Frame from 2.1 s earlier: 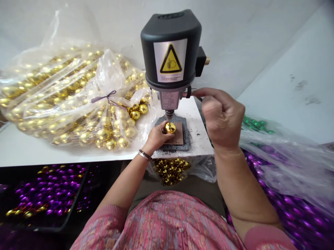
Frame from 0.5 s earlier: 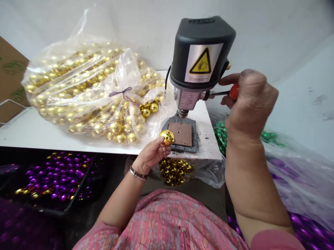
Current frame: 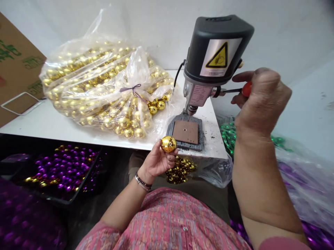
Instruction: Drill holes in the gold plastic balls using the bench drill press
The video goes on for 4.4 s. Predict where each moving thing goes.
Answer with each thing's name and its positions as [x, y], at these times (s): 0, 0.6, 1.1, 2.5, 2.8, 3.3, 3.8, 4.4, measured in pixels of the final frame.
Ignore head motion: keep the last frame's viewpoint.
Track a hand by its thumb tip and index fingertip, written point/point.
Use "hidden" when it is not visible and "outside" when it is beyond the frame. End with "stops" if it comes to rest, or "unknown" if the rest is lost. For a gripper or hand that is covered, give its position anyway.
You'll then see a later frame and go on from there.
drill press lever with red knob: [247, 90] [244, 94] [239, 96] [238, 99] [239, 100] stops
gold plastic ball: [168, 144] [123, 99] [168, 73] hidden hidden hidden hidden hidden
gold plastic ball: hidden hidden hidden hidden hidden [164, 110] [180, 121] [189, 122]
left hand: [163, 137]/[174, 147] [46, 79]/[162, 90] unknown
right hand: [261, 71]/[235, 85] [247, 84]/[229, 90] [248, 81]/[227, 86] [247, 82]/[226, 89] [248, 82]/[227, 91] [249, 85]/[226, 91] [253, 83]/[226, 90] [251, 83]/[226, 91]

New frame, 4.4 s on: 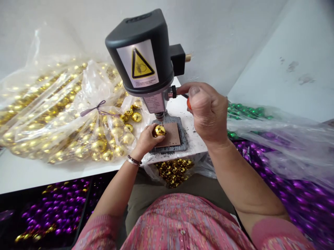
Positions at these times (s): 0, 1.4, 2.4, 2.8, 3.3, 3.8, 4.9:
drill press lever with red knob: [190, 104] [192, 113] [186, 123] [193, 99] [193, 105] [192, 107] [191, 57]
gold plastic ball: [159, 131] [161, 131] [158, 133] [155, 136] [155, 185] hidden hidden
gold plastic ball: [137, 117] [137, 117] [137, 117] [137, 117] [135, 123] [141, 130] [163, 130]
left hand: [162, 136]/[159, 125] [170, 136]/[167, 125] [170, 135]/[168, 129] [168, 141]/[165, 128] [136, 121]/[135, 120] [147, 130]/[145, 124] [168, 136]/[164, 124]
right hand: [190, 84]/[176, 95] [188, 93]/[181, 111] [186, 118]/[179, 107] [193, 79]/[175, 86] [194, 87]/[175, 92] [193, 89]/[176, 95] [190, 29]/[175, 56]

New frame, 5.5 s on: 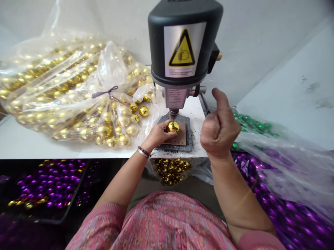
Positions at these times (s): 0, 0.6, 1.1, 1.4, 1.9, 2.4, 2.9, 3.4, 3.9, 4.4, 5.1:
drill press lever with red knob: [211, 122] [209, 122] [224, 93] [223, 95] [222, 97] [224, 69] [225, 47] [219, 117] [208, 122] [222, 95] [222, 96]
gold plastic ball: [173, 128] [171, 128] [164, 184] hidden hidden hidden hidden hidden hidden hidden hidden
gold plastic ball: [144, 111] [144, 111] [144, 111] [145, 109] [158, 126] [168, 126] [174, 127] [173, 127] [173, 127] [170, 131] hidden
left hand: [176, 134]/[174, 122] [176, 134]/[174, 122] [152, 122]/[152, 117] [149, 111]/[145, 109] [161, 126]/[161, 125] [170, 128]/[167, 125] [175, 132]/[173, 123] [176, 133]/[174, 125] [176, 133]/[175, 127] [175, 138]/[173, 128] [136, 119]/[137, 117]
right hand: [208, 115]/[211, 89] [216, 115]/[209, 96] [237, 73]/[210, 71] [234, 70]/[208, 75] [233, 74]/[207, 79] unknown

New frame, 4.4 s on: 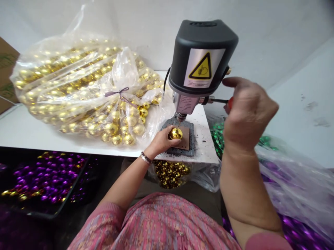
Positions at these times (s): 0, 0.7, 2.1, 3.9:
drill press lever with red knob: [231, 105] [232, 106] [227, 114] [240, 74]
gold plastic ball: hidden [143, 112] [157, 126] [177, 131]
left hand: [180, 141]/[178, 131] [142, 120]/[143, 118] [157, 130]/[158, 121] [180, 137]/[177, 124]
right hand: [245, 91]/[222, 84] [244, 89]/[218, 87] [241, 98]/[215, 98] [253, 44]/[226, 75]

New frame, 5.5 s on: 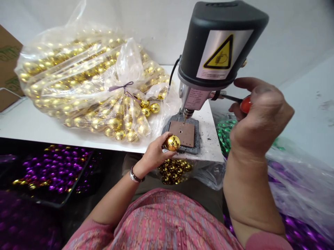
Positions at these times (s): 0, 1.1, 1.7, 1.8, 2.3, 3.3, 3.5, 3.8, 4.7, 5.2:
drill press lever with red knob: [246, 104] [241, 111] [239, 113] [239, 113] [239, 113] [233, 128] [228, 129] [224, 128] [242, 110] [241, 113]
gold plastic ball: [154, 108] hidden [174, 126] [174, 125] [176, 126] [182, 128] [182, 128] [183, 128] [176, 151] hidden
gold plastic ball: hidden hidden [147, 112] [147, 112] [147, 112] [147, 112] [147, 112] [147, 112] [147, 112] [155, 115]
left hand: [174, 151]/[174, 137] [156, 112]/[157, 106] [177, 131]/[175, 122] [178, 130]/[176, 122] [181, 130]/[177, 123] [183, 135]/[181, 121] [184, 135]/[182, 122] [184, 135]/[183, 123] [177, 160]/[178, 142] [149, 113]/[148, 111]
right hand: [259, 90]/[233, 83] [249, 98]/[227, 93] [252, 96]/[224, 95] [253, 96]/[224, 95] [251, 96]/[225, 95] [226, 115]/[214, 113] [224, 118]/[212, 114] [220, 120]/[211, 116] [251, 93]/[231, 105] [247, 96]/[224, 105]

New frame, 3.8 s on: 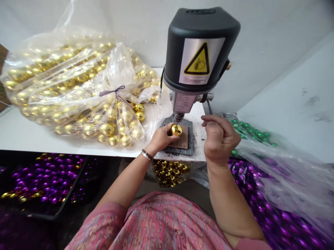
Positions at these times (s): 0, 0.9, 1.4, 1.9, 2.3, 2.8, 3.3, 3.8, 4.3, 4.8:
drill press lever with red knob: [213, 130] [227, 113] [226, 116] [223, 117] [224, 116] [235, 53] [235, 53] [225, 127] [214, 130] [209, 132]
gold plastic ball: [176, 131] [170, 155] hidden hidden hidden hidden hidden hidden hidden hidden
gold plastic ball: [140, 116] [140, 116] [148, 118] [156, 120] [169, 132] [169, 128] [175, 129] stops
left hand: [178, 137]/[176, 125] [171, 163]/[172, 144] [142, 116]/[142, 114] [158, 126]/[156, 114] [170, 138]/[169, 126] [173, 130]/[172, 129] [177, 136]/[174, 124] [178, 137]/[175, 123] [178, 137]/[176, 123] [179, 137]/[177, 126]
right hand: [209, 122]/[200, 119] [233, 96]/[216, 108] [229, 99]/[210, 108] [229, 100]/[209, 107] [233, 97]/[212, 111] [258, 17]/[230, 54] [262, 15]/[238, 52] [220, 117]/[208, 123] [214, 120]/[202, 117] [208, 126]/[199, 122]

